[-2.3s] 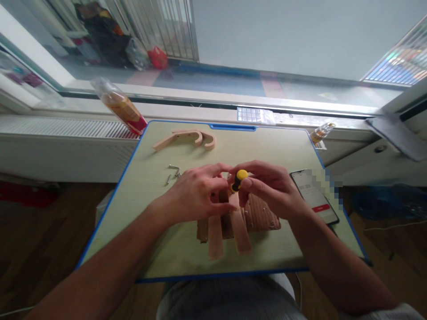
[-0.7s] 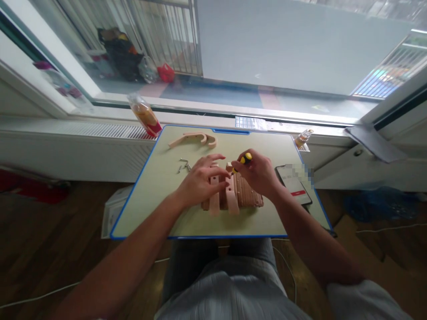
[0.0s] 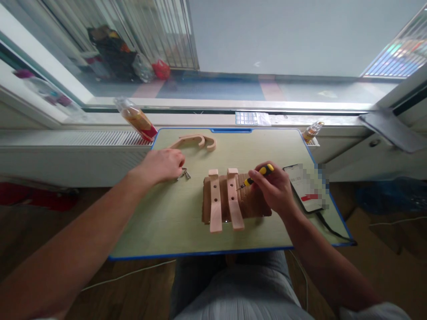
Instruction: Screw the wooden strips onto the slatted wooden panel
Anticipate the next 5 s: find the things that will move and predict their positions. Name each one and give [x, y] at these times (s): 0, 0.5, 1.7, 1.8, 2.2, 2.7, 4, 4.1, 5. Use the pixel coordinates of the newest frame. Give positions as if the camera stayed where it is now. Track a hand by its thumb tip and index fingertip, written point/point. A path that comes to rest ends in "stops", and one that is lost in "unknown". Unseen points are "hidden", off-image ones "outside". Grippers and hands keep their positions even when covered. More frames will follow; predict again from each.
yellow and black screwdriver: [258, 175] [260, 178] [258, 180] [257, 180] [256, 180] [253, 182] [246, 184] [245, 184] [241, 181]
small metal screw: hidden [202, 183] [238, 194] [237, 196] hidden hidden hidden hidden hidden
left hand: [181, 169]/[180, 169] [198, 183]/[198, 184] [235, 199]/[239, 198] [235, 199]/[239, 199] [236, 198]/[238, 199] [237, 199]/[237, 202] [237, 199]/[234, 204] [237, 199]/[234, 204] [239, 195]/[234, 199]
right hand: [249, 172]/[255, 177] [252, 174]/[257, 180] [249, 177]/[254, 182] [248, 178]/[254, 182] [244, 182]/[253, 182] [240, 187]/[247, 186] [231, 194]/[239, 192] [231, 195]/[239, 193] [224, 188]/[244, 188]

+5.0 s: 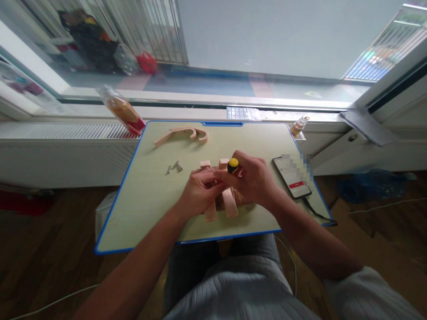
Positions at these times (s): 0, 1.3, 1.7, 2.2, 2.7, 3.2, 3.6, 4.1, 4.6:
yellow and black screwdriver: [232, 167] [226, 149] [232, 149] [230, 152] [230, 150] [231, 152] stops
left hand: [231, 182]/[226, 187] [223, 171]/[224, 172] [230, 170]/[226, 170] [230, 168]/[230, 168] [230, 166]/[230, 162] [230, 167]/[229, 162] [229, 169]/[229, 161] [228, 168]/[230, 167] [229, 167]/[233, 163]
right hand: [217, 174]/[235, 174] [221, 156]/[216, 142] [222, 155]/[227, 148] [228, 156]/[227, 143] [228, 154]/[227, 136] [226, 158]/[231, 143] [228, 158]/[231, 144] [232, 158]/[230, 145] [233, 157]/[230, 141]

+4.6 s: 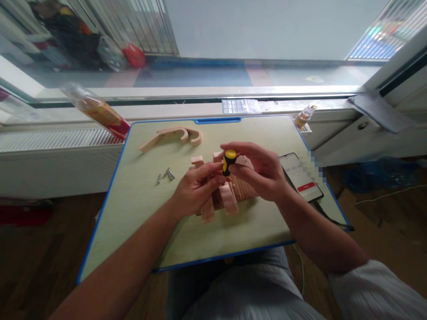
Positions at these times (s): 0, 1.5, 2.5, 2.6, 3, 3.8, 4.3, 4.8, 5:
right hand: [230, 169]/[224, 147] [227, 167]/[235, 153] [230, 170]/[226, 147] [229, 169]/[227, 151] [222, 174]/[227, 153] [231, 169]/[224, 151] [226, 171]/[225, 148] [222, 173]/[229, 153] [228, 169]/[222, 147]

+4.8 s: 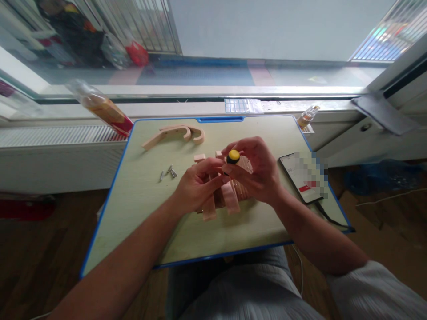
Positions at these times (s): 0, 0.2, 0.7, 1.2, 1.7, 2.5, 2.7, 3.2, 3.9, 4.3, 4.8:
right hand: [226, 171]/[232, 151] [232, 167]/[226, 146] [225, 167]/[228, 148] [227, 167]/[230, 148] [232, 164]/[224, 143] [228, 167]/[220, 146] [222, 169]/[223, 151] [226, 163]/[222, 144] [222, 165]/[221, 144] [221, 167]/[220, 150] [224, 164]/[220, 143]

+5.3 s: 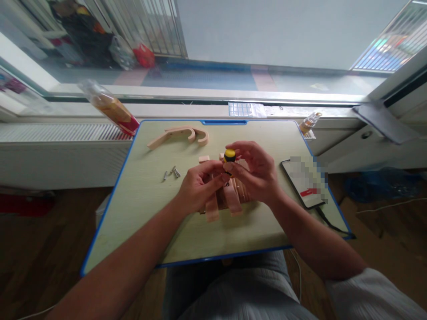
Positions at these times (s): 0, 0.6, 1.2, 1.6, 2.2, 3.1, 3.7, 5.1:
right hand: [227, 168]/[228, 150] [233, 165]/[227, 147] [225, 169]/[231, 151] [228, 167]/[227, 149] [230, 166]/[226, 146] [234, 166]/[231, 144] [228, 168]/[237, 155] [236, 163]/[230, 150]

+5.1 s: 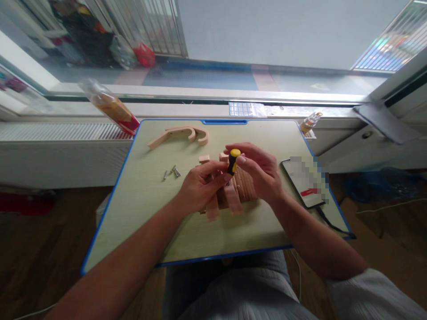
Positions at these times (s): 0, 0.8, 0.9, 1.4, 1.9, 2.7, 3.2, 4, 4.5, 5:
left hand: [233, 176]/[235, 168] [234, 178]/[233, 168] [235, 178]/[235, 169] [233, 179]/[233, 169] [234, 178]/[236, 169] [236, 184]/[232, 170] [233, 178]/[236, 173] stops
right hand: [237, 162]/[230, 149] [231, 166]/[232, 152] [236, 162]/[229, 151] [228, 170]/[234, 157] [238, 166]/[231, 154] [227, 174]/[235, 161] [231, 172]/[228, 154] [235, 167]/[228, 153] [229, 170]/[239, 159] [236, 164]/[229, 154]

